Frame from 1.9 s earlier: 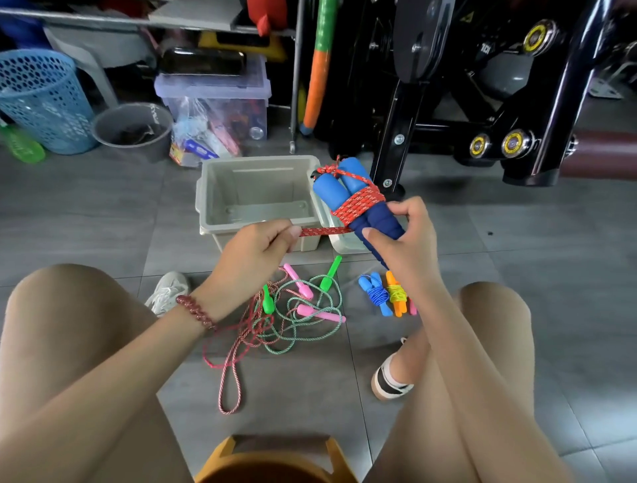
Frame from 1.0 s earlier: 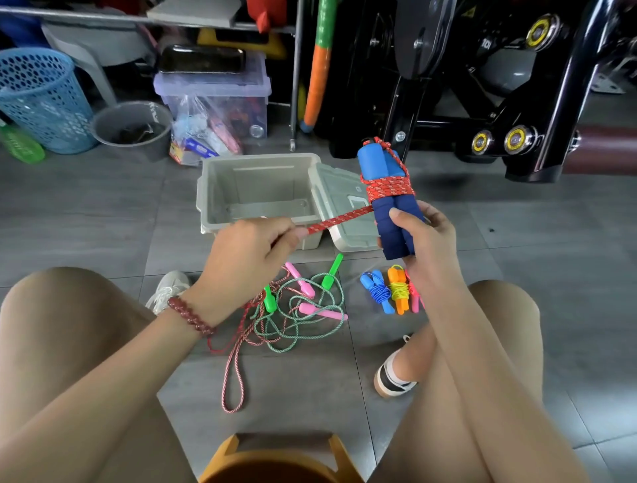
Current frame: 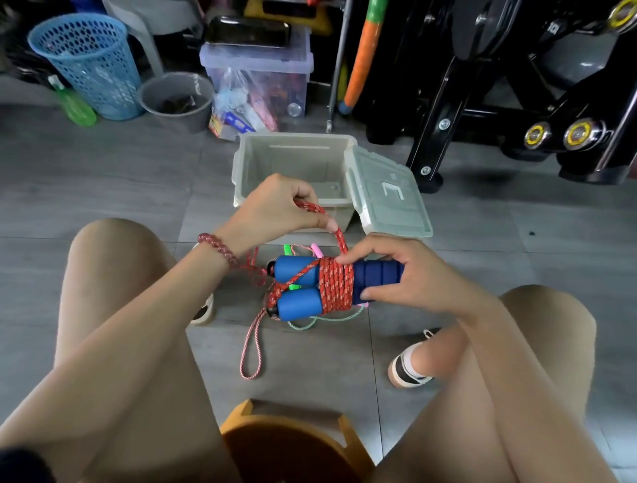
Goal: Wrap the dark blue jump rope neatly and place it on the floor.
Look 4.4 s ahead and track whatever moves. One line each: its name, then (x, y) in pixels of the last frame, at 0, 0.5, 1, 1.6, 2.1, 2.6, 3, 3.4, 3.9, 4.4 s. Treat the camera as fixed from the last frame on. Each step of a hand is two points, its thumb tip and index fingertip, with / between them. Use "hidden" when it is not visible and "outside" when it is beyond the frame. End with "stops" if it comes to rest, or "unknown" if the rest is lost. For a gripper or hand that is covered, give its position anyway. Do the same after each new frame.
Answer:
dark blue jump rope with red cord: (334, 284) (447, 179) (422, 198) (325, 266) (329, 289) (484, 181) (435, 203) (343, 251) (316, 291) (412, 189)
left hand: (345, 224)/(316, 221) (320, 220)/(320, 211) (346, 246)/(308, 243) (350, 214)/(319, 213) (336, 215)/(298, 212) (319, 204)/(302, 220) (336, 219)/(290, 226) (347, 197)/(301, 206) (338, 208)/(301, 208) (339, 190)/(321, 214)
right hand: (359, 296)/(336, 260) (448, 201)/(442, 188) (428, 214)/(454, 200) (346, 277)/(345, 253) (355, 294)/(332, 259) (481, 204)/(486, 190) (431, 219)/(464, 201) (358, 269)/(365, 243) (337, 310)/(340, 260) (424, 212)/(423, 173)

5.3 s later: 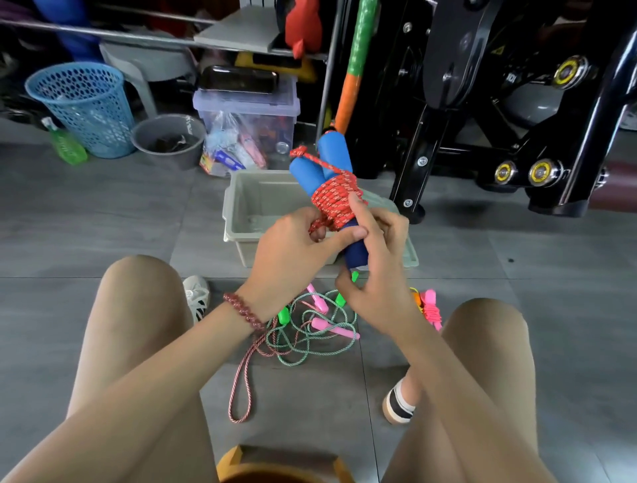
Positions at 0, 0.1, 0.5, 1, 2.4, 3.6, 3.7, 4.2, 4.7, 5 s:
dark blue jump rope with red cord: (336, 197) (333, 198) (355, 206) (353, 209) (423, 287) (425, 289) (423, 289) (424, 293) (431, 286) (431, 286)
left hand: (362, 227)/(320, 243) (357, 225)/(317, 242) (356, 235)/(341, 237) (348, 237)/(334, 241) (414, 301)/(413, 302) (421, 295)/(414, 291) (418, 293)/(411, 289) (406, 282)/(414, 286) (426, 292)/(430, 295) (428, 294)/(427, 296)
right hand: (346, 268)/(357, 202) (344, 268)/(353, 198) (346, 249)/(365, 199) (346, 250)/(360, 200) (445, 314)/(428, 290) (431, 302)/(432, 300) (427, 299)/(428, 299) (425, 299)/(427, 286) (427, 299)/(441, 300) (432, 303)/(443, 306)

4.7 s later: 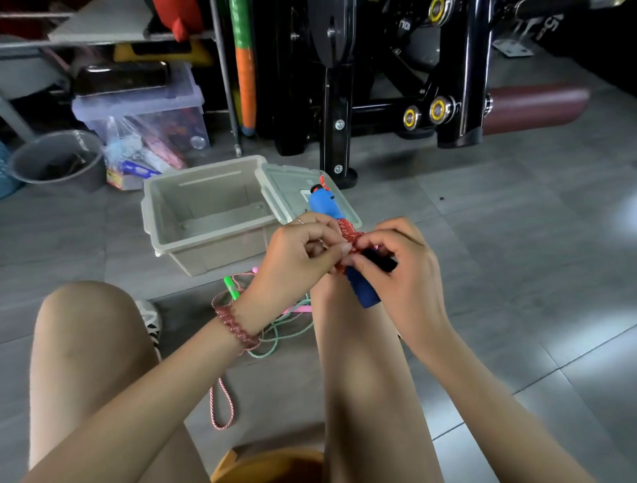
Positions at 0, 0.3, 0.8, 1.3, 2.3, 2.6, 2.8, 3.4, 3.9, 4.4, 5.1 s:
dark blue jump rope with red cord: (345, 241) (345, 241) (338, 251) (338, 247) (327, 273) (328, 245) (334, 256) (324, 262) (289, 272) (296, 273) (304, 277)
left hand: (344, 248)/(347, 250) (344, 249)/(345, 252) (339, 243)/(350, 232) (344, 259)/(355, 232) (333, 267)/(341, 243) (334, 255)/(340, 247) (326, 255)/(338, 252) (314, 255)/(322, 234) (279, 273)/(280, 238) (296, 277)/(292, 269) (294, 267)/(299, 266)
right hand: (344, 254)/(357, 252) (348, 256)/(359, 256) (357, 252)/(363, 253) (341, 250)/(365, 258) (333, 242)/(344, 265) (340, 243)/(352, 254) (347, 267)/(345, 256) (342, 258)/(335, 255) (302, 274)/(300, 269) (308, 269)/(307, 267) (314, 269)/(307, 261)

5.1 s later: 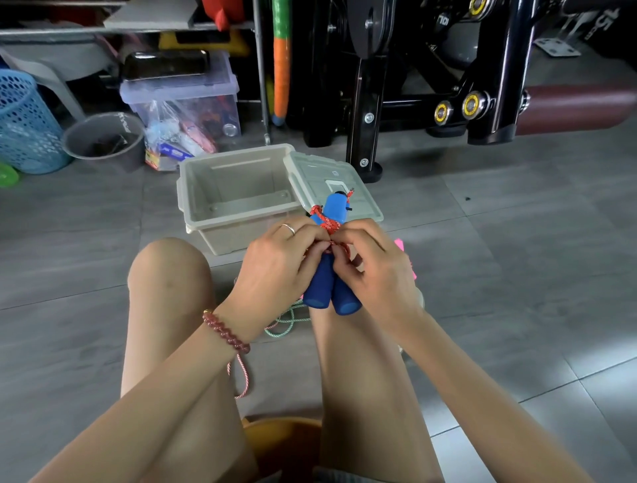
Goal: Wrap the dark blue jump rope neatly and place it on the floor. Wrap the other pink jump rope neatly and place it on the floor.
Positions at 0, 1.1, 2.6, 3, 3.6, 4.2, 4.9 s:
dark blue jump rope with red cord: (329, 249) (348, 256) (325, 224) (342, 213) (382, 243) (376, 243) (376, 243)
pink jump rope with striped cord: (242, 374) (242, 374) (242, 374) (242, 374) (242, 374) (287, 242) (286, 238)
left hand: (321, 239)/(325, 239) (345, 246)/(349, 243) (344, 266)/(338, 218) (349, 251)/(346, 216) (309, 256)/(317, 252) (265, 265)/(278, 259) (290, 267)/(295, 257)
right hand: (340, 242)/(333, 236) (342, 263)/(352, 259) (344, 239)/(350, 252) (345, 250)/(351, 234) (379, 272)/(380, 264) (288, 283)/(291, 271) (287, 220)/(299, 238)

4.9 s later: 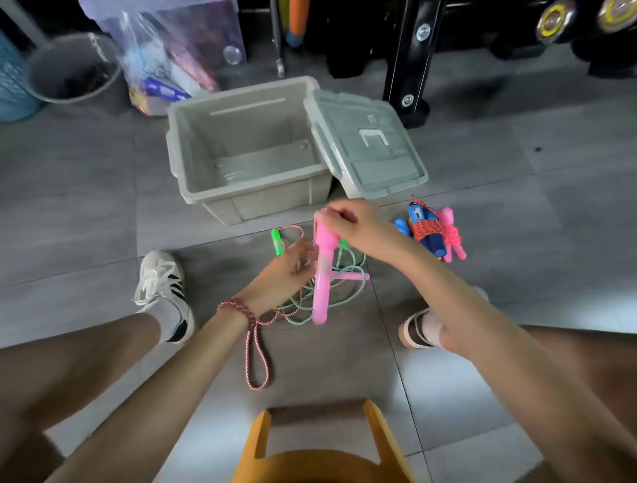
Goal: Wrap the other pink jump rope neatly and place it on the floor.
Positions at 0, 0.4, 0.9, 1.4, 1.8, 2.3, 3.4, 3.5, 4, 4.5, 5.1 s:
pink jump rope with striped cord: (320, 269) (383, 199) (335, 225) (353, 221) (379, 171) (311, 221) (323, 238) (347, 223) (332, 227) (423, 165) (342, 238)
left hand: (317, 266)/(323, 251) (281, 284)/(285, 295) (286, 240)/(287, 253) (315, 243)/(320, 240) (259, 250)/(272, 265) (287, 238)/(264, 223) (309, 263)/(295, 242) (306, 267)/(306, 269) (307, 274)/(299, 277) (288, 279)/(294, 293) (326, 254)/(325, 239)
right hand: (315, 212)/(331, 234) (422, 116)/(416, 172) (333, 254)/(314, 201) (340, 248)/(330, 244) (378, 180)/(386, 141) (297, 241)/(287, 249) (312, 275)/(316, 281) (323, 253)/(321, 264) (318, 256)/(331, 271) (452, 166)/(418, 160) (323, 268)/(328, 286)

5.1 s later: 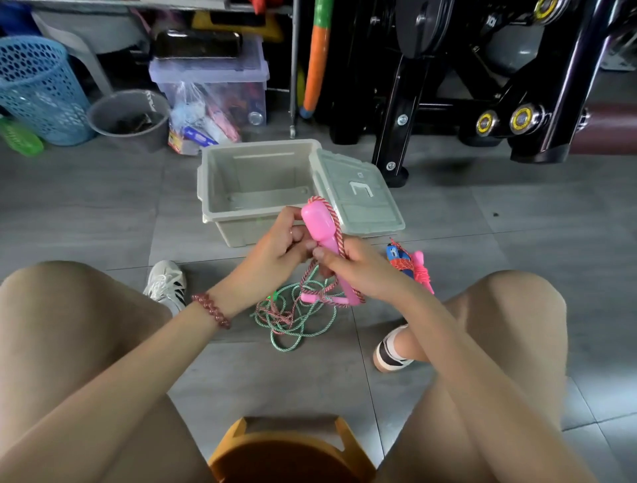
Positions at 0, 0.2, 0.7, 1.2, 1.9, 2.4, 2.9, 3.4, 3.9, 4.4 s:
pink jump rope with striped cord: (328, 251) (348, 237) (373, 220) (344, 249) (373, 248) (388, 237) (382, 236) (348, 254) (378, 237) (336, 248)
left hand: (315, 242)/(316, 227) (309, 238)/(314, 234) (270, 261)/(272, 261) (319, 245)/(315, 246) (317, 249)/(318, 255) (303, 237)/(300, 257) (264, 243)/(269, 255) (320, 251)/(312, 258) (274, 256)/(288, 252) (291, 225)/(309, 192)
right hand: (312, 250)/(314, 265) (328, 227)/(329, 246) (367, 212)/(375, 199) (323, 240)/(334, 262) (357, 243)/(362, 246) (378, 216)/(368, 231) (369, 226)/(373, 237) (329, 248)/(333, 268) (368, 218)/(376, 217) (338, 243)/(365, 229)

